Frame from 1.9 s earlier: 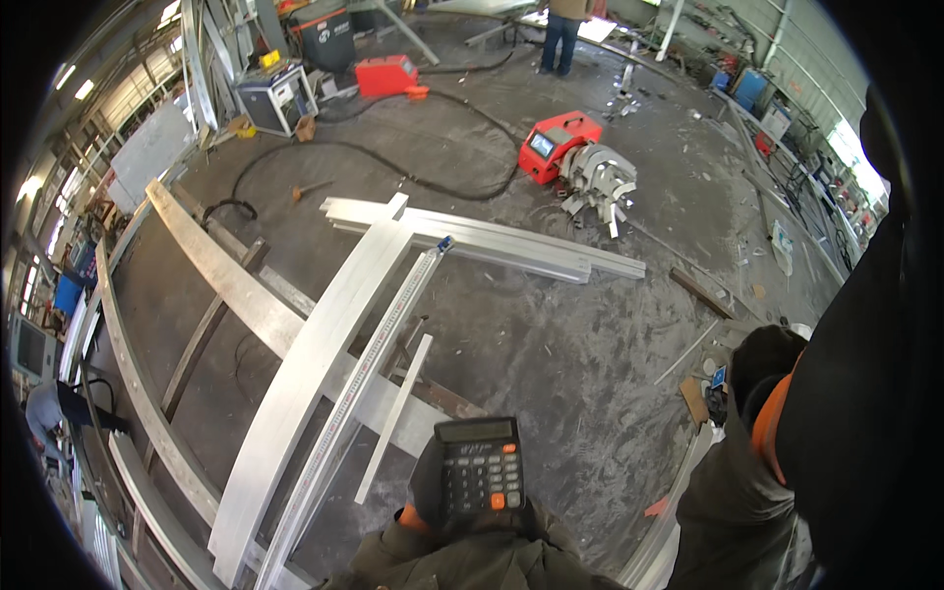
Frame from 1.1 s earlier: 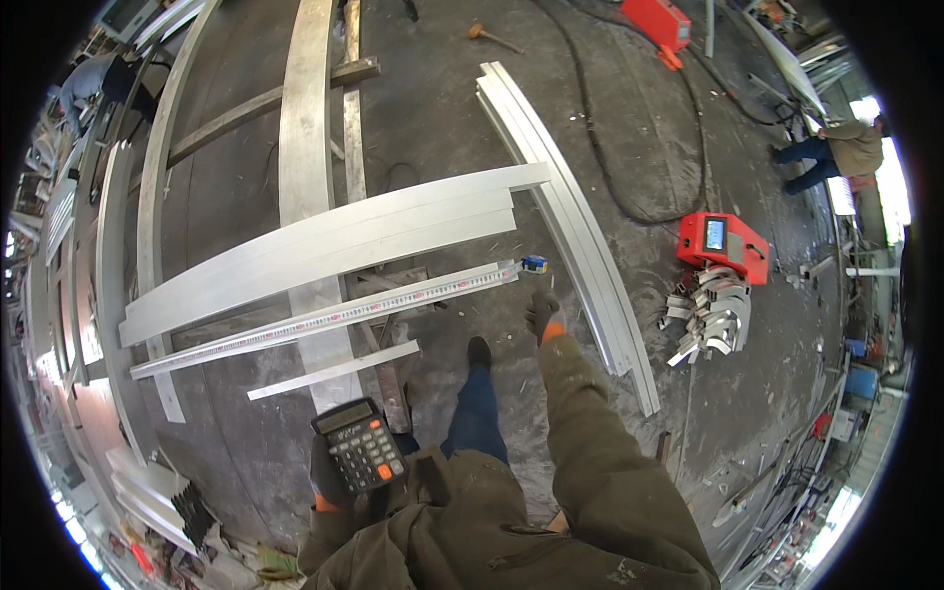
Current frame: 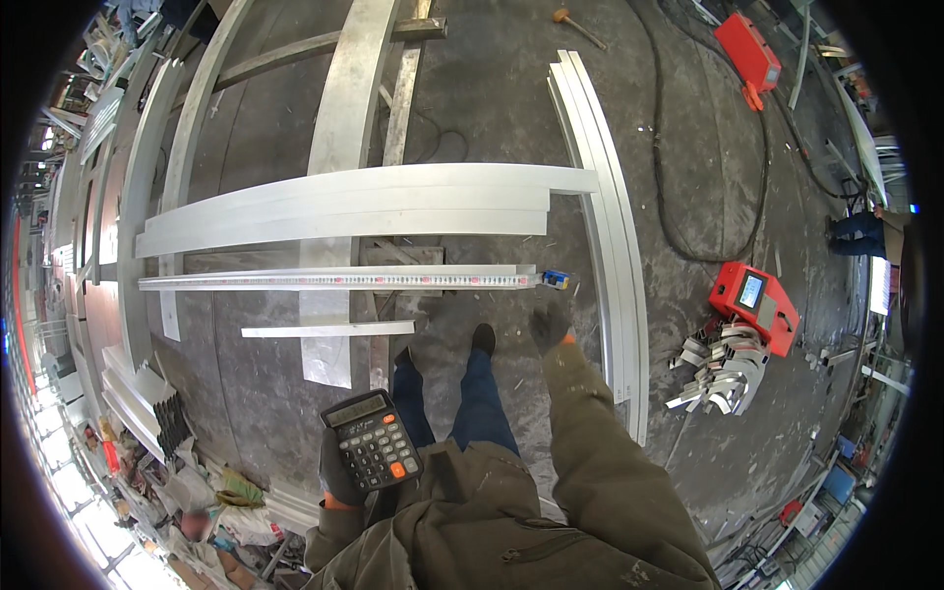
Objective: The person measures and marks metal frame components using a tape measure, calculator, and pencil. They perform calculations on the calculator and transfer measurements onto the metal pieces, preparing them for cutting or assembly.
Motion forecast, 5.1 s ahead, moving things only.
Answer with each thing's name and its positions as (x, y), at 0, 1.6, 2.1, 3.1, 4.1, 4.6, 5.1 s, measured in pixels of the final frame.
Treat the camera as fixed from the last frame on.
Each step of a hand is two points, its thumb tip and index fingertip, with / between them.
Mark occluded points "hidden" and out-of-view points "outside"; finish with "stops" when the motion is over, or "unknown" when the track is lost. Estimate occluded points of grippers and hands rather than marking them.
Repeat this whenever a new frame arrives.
black calculator with orange keys: hidden hidden (372, 438) (376, 453) (225, 500) (165, 433) (127, 378)
wooden pencil: hidden (546, 266) hidden hidden (227, 491) (179, 446) (143, 402)
right hand: (552, 306)/(543, 307) (538, 281)/(533, 265) (521, 397)/(512, 395) (503, 422)/(500, 420) (237, 495)/(220, 491) (192, 456)/(177, 458) (154, 415)/(140, 410)

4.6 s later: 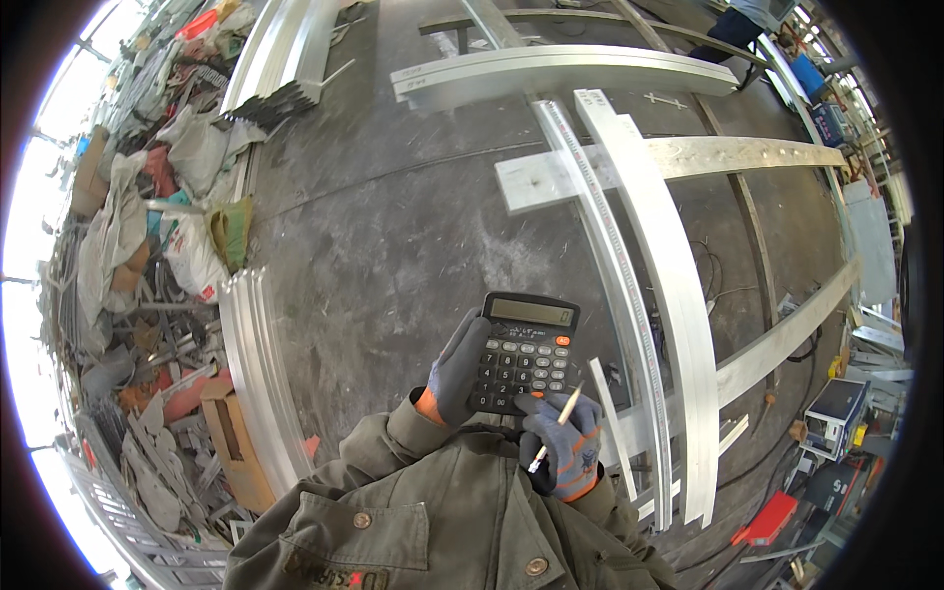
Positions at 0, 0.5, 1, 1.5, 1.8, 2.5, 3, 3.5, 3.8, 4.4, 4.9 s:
black calculator with orange keys: (524, 355) (585, 238) (568, 148) (582, 167) (590, 170) (591, 185) (583, 192) (580, 194) (583, 189) (591, 190) (592, 186)
wooden pencil: (556, 426) (570, 303) (558, 244) (550, 251) (581, 259) (579, 252) (580, 286) (595, 296) (609, 275) (567, 249) (576, 258)
left hand: (481, 326)/(517, 316) (553, 202)/(578, 203) (556, 112)/(587, 137) (577, 131)/(607, 153) (585, 150)/(614, 163) (584, 150)/(613, 167) (570, 149)/(596, 175) (565, 147)/(590, 172) (572, 145)/(596, 173) (584, 145)/(608, 177) (582, 144)/(612, 171)
right hand: (530, 434)/(525, 423) (541, 317)/(546, 287) (527, 233)/(540, 205) (527, 244)/(543, 223) (557, 250)/(573, 230) (557, 250)/(567, 225) (562, 282)/(571, 258) (576, 285)/(586, 264) (582, 266)/(603, 243) (541, 241)/(554, 220) (544, 245)/(557, 221)

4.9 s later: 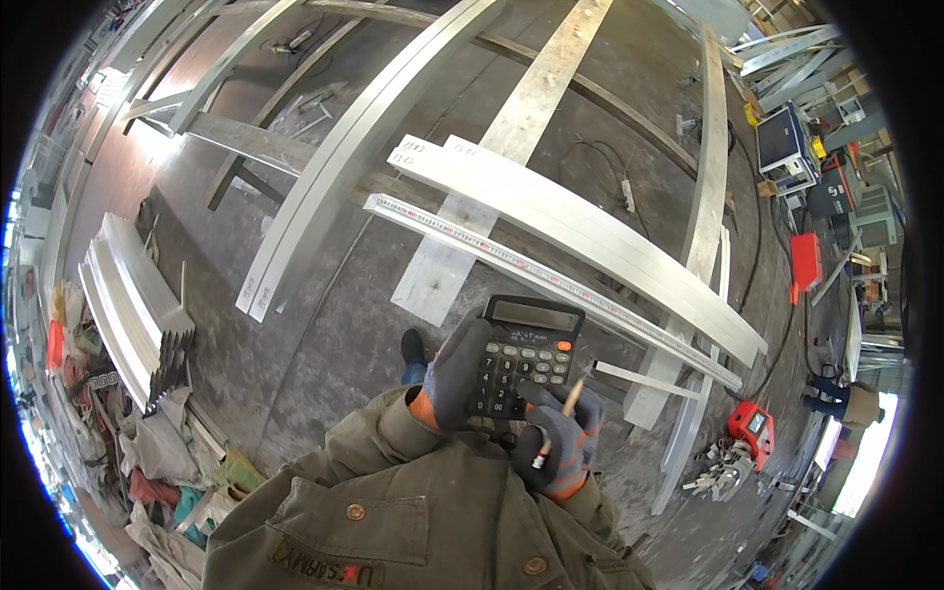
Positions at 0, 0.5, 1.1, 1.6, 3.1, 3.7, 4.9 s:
black calculator with orange keys: (525, 358) (523, 358) (511, 352) (519, 353) (503, 352) (451, 345) (393, 299)
wooden pencil: (559, 422) (539, 413) (590, 434) (562, 429) (597, 398) hidden (469, 271)
left hand: (484, 324)/(525, 314) (485, 327)/(520, 315) (471, 328)/(499, 313) (504, 350)/(520, 313) (458, 319)/(502, 310) (405, 313)/(442, 312) (384, 278)/(395, 277)
right hand: (525, 424)/(524, 413) (510, 424)/(512, 404) (565, 433)/(566, 424) (534, 430)/(533, 421) (566, 400)/(570, 389) (541, 382)/(538, 374) (465, 269)/(465, 263)

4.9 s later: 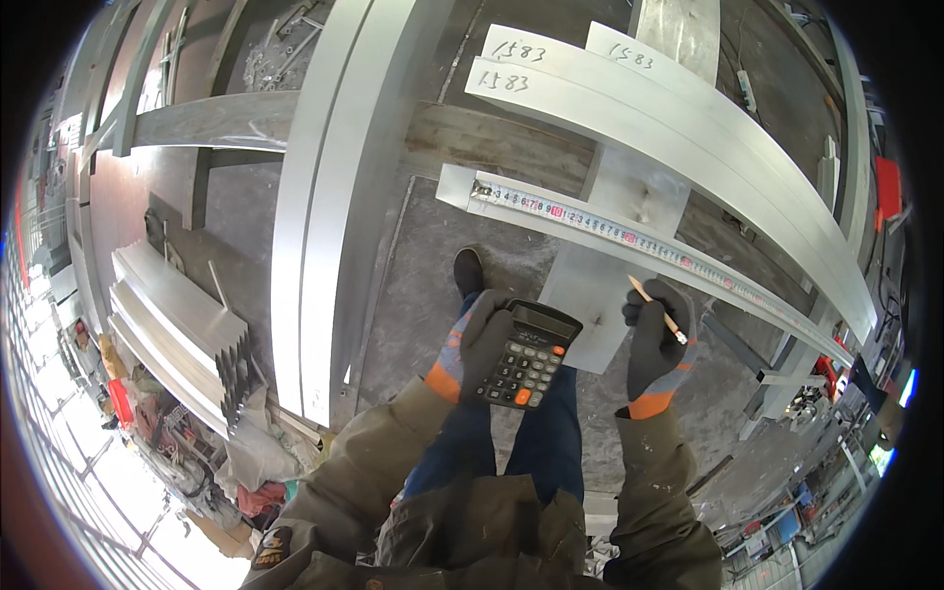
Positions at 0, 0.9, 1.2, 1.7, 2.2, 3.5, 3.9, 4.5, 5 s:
black calculator with orange keys: (528, 355) (502, 299) (502, 300) (521, 295) (519, 297) (515, 295) (506, 325) (560, 353) (591, 339)
wooden pencil: (656, 308) (550, 199) (545, 201) (613, 271) (576, 270) (568, 265) (610, 300) (636, 368) (652, 358)
left hand: (505, 318)/(521, 307) (489, 279)/(468, 217) (484, 279)/(473, 227) (501, 301)/(501, 251) (500, 304)/(506, 272) (503, 300)/(506, 256) (490, 300)/(497, 264) (535, 323)/(544, 304) (571, 304)/(579, 288)
right hand: (650, 304)/(646, 288) (535, 213)/(530, 188) (531, 216)/(527, 189) (595, 264)/(598, 239) (553, 267)/(568, 242) (556, 258)/(560, 239) (596, 291)/(599, 273) (622, 364)/(625, 343) (641, 352)/(646, 335)

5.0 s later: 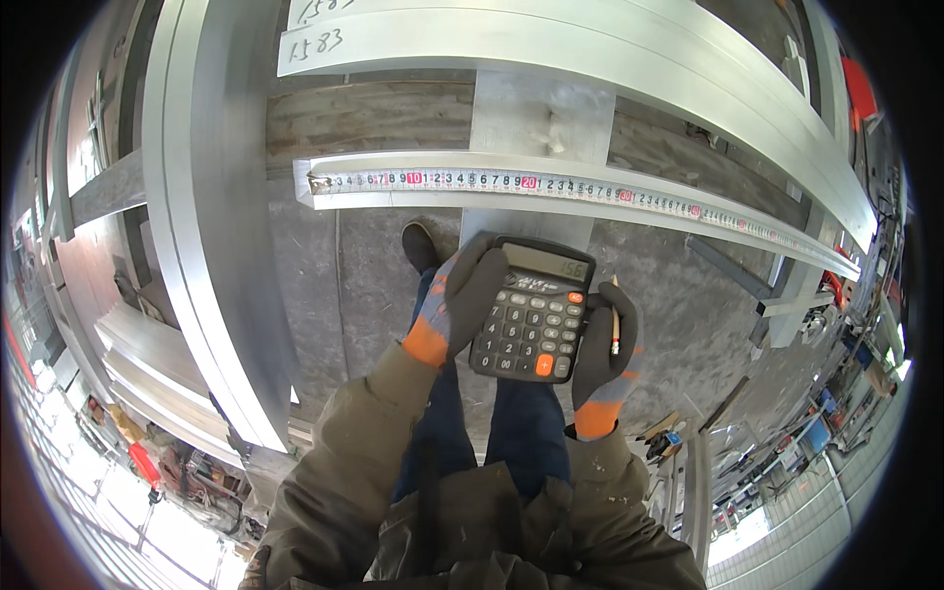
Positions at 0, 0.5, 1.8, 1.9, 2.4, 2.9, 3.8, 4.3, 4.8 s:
black calculator with orange keys: (533, 310) (523, 329) (485, 324) (486, 325) (485, 325) (511, 320) (539, 308) (540, 308) (534, 325)
wooden pencil: (615, 319) (657, 302) (531, 240) (529, 251) (539, 260) (606, 356) (628, 355) (647, 340) (678, 313)
left hand: (497, 274)/(506, 251) (497, 289)/(510, 254) (464, 292)/(480, 247) (466, 294)/(478, 247) (471, 299)/(467, 234) (467, 265)/(477, 254) (497, 259)/(501, 258) (498, 266)/(498, 252) (505, 278)/(517, 257)
right hand: (599, 314)/(603, 291) (660, 294)/(633, 276) (518, 234)/(520, 211) (515, 237)/(515, 217) (527, 242)/(526, 221) (587, 347)/(584, 326) (609, 352)/(598, 335) (631, 331)/(621, 319) (685, 307)/(664, 286)

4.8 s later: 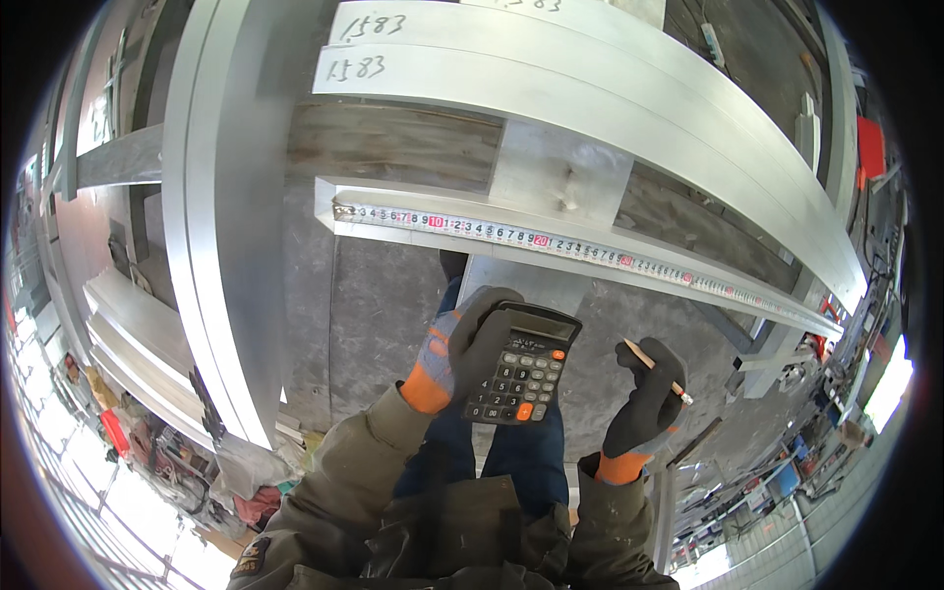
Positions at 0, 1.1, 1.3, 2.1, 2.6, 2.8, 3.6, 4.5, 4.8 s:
black calculator with orange keys: (524, 364) (526, 363) (525, 364) (524, 364) (541, 365) (546, 362) stops
wooden pencil: (656, 369) (596, 308) (595, 308) (590, 314) (631, 389) (612, 407) stops
left hand: (503, 318)/(516, 298) (511, 337)/(515, 311) (510, 338)/(514, 311) (507, 335)/(511, 311) (508, 317)/(522, 294) (514, 307)/(526, 290) stops
right hand: (663, 365)/(648, 342) (568, 298)/(589, 274) (563, 300)/(586, 273) (575, 298)/(582, 281) (615, 372)/(605, 353) (582, 407)/(586, 380) (596, 395)/(589, 374) stops

